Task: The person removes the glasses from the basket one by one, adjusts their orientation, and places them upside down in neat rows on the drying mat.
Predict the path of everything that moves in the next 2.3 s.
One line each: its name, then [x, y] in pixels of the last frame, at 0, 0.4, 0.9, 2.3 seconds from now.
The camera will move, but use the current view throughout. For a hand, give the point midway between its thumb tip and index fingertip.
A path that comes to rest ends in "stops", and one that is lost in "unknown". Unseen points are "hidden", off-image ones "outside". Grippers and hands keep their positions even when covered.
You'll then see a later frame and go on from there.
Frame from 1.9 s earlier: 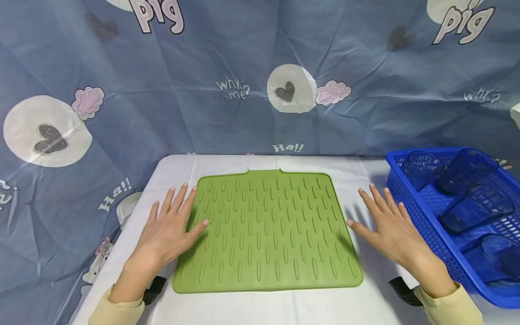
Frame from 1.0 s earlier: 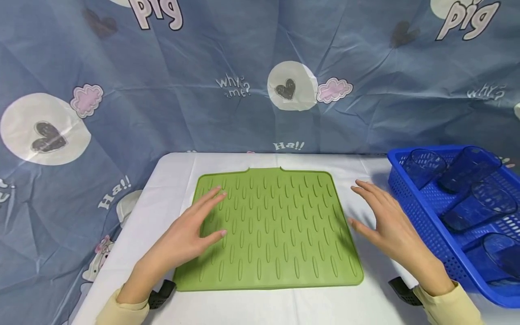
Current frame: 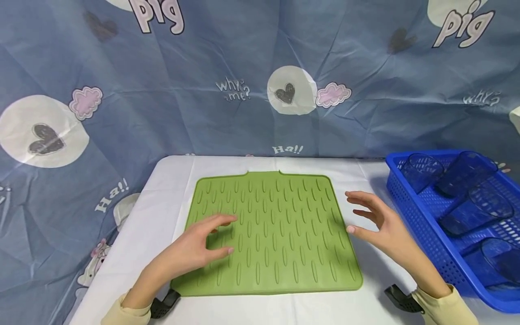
right hand: [343, 211] [348, 210] [357, 210] [425, 215]

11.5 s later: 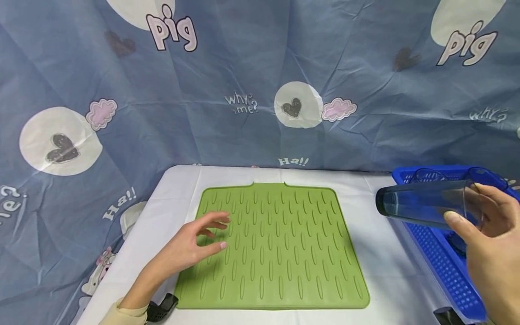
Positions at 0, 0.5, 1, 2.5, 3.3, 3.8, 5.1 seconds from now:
translucent dark blue drinking glass: [427, 203] [414, 205] [396, 207] [348, 226] [324, 244] [308, 256] [288, 264]
left hand: [224, 229] [224, 229] [228, 229] [249, 244] [259, 253] [267, 262] [267, 267]
right hand: [457, 199] [438, 202] [420, 204] [373, 218] [346, 235] [331, 246] [310, 255]

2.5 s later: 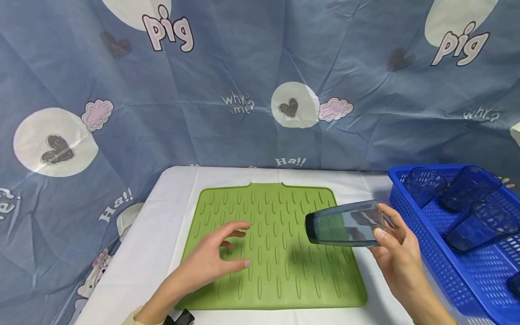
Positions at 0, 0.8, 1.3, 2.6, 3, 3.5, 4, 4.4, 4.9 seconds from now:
translucent dark blue drinking glass: [345, 225] [321, 243] [306, 255] [286, 263] [284, 261] [278, 248] [272, 242] [265, 233] [252, 224]
left hand: [246, 243] [257, 253] [265, 262] [265, 266] [261, 263] [254, 252] [248, 244] [241, 237] [230, 227]
right hand: [369, 217] [343, 234] [328, 245] [308, 254] [307, 254] [315, 248] [319, 247] stops

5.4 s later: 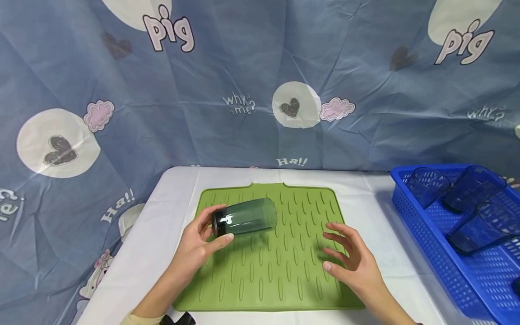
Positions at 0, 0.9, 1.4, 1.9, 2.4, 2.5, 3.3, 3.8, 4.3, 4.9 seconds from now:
translucent dark blue drinking glass: [245, 218] [232, 210] [219, 209] [209, 205] [205, 204] [205, 203] [203, 203] [209, 195] [213, 194] [215, 196]
left hand: [224, 221] [210, 212] [200, 206] [190, 201] [181, 197] [182, 196] [190, 191] [199, 182] [203, 181] [207, 181]

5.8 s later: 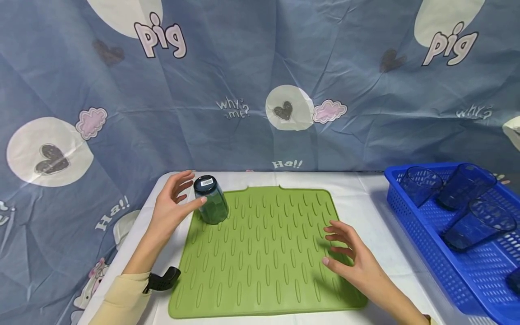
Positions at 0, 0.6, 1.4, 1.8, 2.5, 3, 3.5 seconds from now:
left hand: [194, 184] [186, 195] [239, 237] [259, 257] [261, 261] [259, 260] [260, 270]
right hand: [321, 240] [323, 238] [327, 236] [329, 236] [346, 232] [381, 239] [423, 238]

